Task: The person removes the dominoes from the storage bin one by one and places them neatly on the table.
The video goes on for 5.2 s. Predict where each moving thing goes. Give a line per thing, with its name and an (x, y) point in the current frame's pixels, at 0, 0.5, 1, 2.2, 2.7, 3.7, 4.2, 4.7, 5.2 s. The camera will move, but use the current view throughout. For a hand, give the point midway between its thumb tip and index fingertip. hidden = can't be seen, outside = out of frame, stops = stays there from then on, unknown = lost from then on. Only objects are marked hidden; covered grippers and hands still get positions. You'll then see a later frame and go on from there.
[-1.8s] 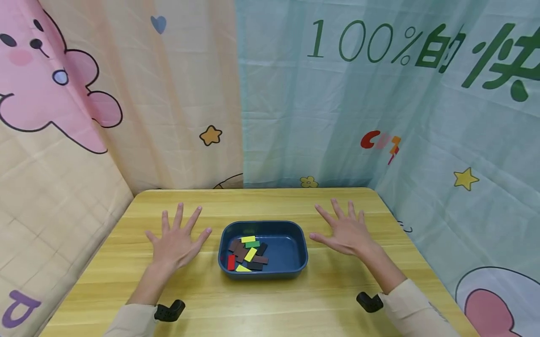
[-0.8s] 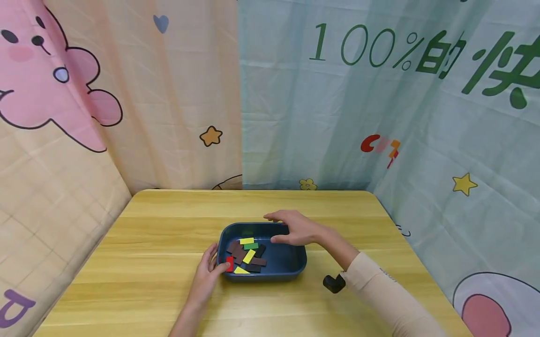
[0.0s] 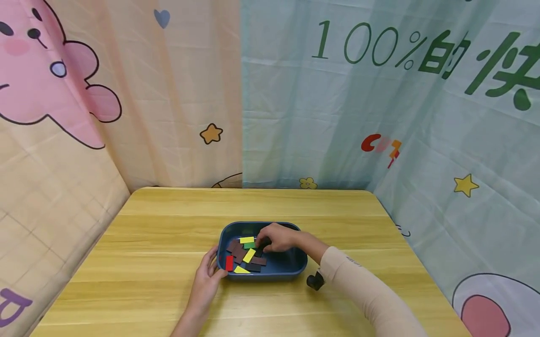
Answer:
black domino: (261, 249) (262, 249) (263, 248) (280, 236) (300, 225) (318, 235) stops
right hand: (257, 251) (258, 254) (260, 254) (278, 239) (300, 230) (319, 239) (321, 242) (321, 235) (306, 227)

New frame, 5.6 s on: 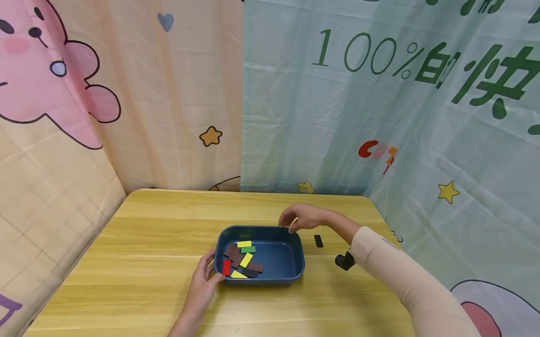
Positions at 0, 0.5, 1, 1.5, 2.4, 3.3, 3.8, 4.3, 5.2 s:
brown domino: (255, 267) (255, 267) (255, 267) (255, 267) (255, 266) (258, 248) (275, 238) (294, 231) (322, 231)
right hand: (282, 230) (254, 242) (247, 266) (249, 271) (250, 269) (252, 252) (267, 237) (287, 229) (317, 228)

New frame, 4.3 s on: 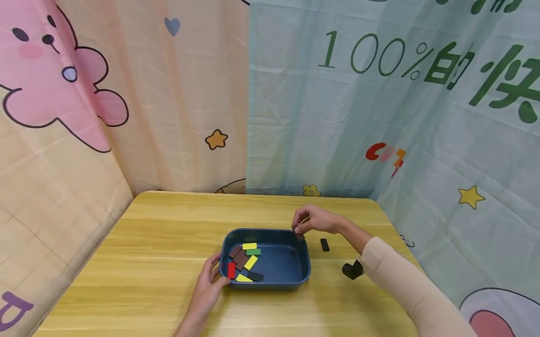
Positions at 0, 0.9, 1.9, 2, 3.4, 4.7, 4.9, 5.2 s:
brown domino: (300, 235) (328, 235) (334, 245) stops
right hand: (293, 232) (324, 231) (331, 242) (331, 242) (318, 233) (265, 248) (254, 257) (248, 269)

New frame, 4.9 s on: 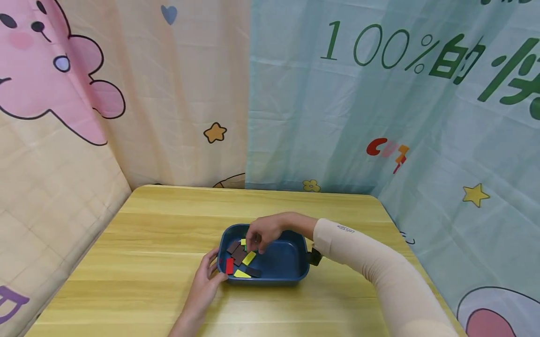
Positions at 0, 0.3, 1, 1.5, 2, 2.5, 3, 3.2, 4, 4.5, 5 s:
black domino: (253, 272) (253, 272) (250, 269) (251, 270) (257, 259) (273, 245) (295, 237) (305, 236) (333, 237) (341, 239) (344, 242)
right hand: (253, 254) (246, 267) (248, 277) (248, 270) (253, 260) (267, 245) (288, 234) (299, 232) (328, 231) (337, 233) (340, 238)

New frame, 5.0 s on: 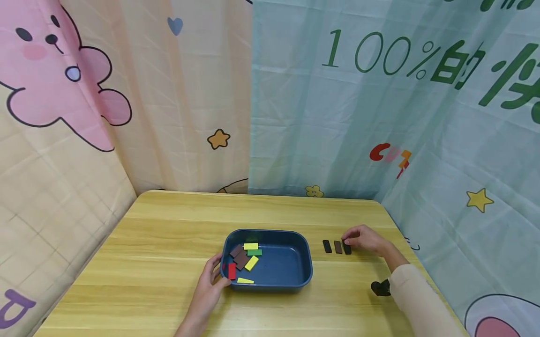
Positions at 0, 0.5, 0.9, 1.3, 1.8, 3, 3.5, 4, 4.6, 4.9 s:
right hand: (343, 243) (345, 243) (345, 242) (344, 237) (333, 233) (296, 234) (277, 239) (258, 248) (248, 260) (248, 262)

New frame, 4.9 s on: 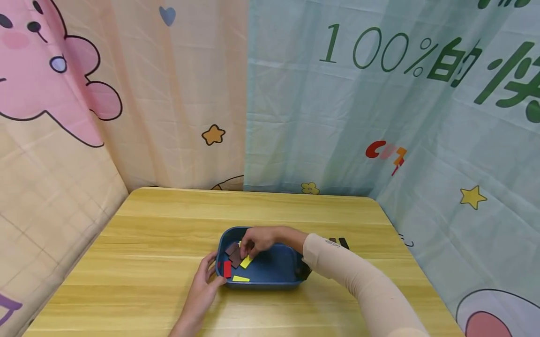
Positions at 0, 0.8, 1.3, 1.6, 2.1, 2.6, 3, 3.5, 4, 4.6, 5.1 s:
yellow domino: (246, 262) (246, 265) (248, 266) (249, 262) (257, 250) (264, 237) (271, 232) (286, 227) (303, 226) (325, 227) (341, 232)
right hand: (244, 260) (243, 268) (245, 269) (247, 264) (254, 251) (261, 239) (269, 234) (285, 228) (302, 226) (323, 228) (340, 232)

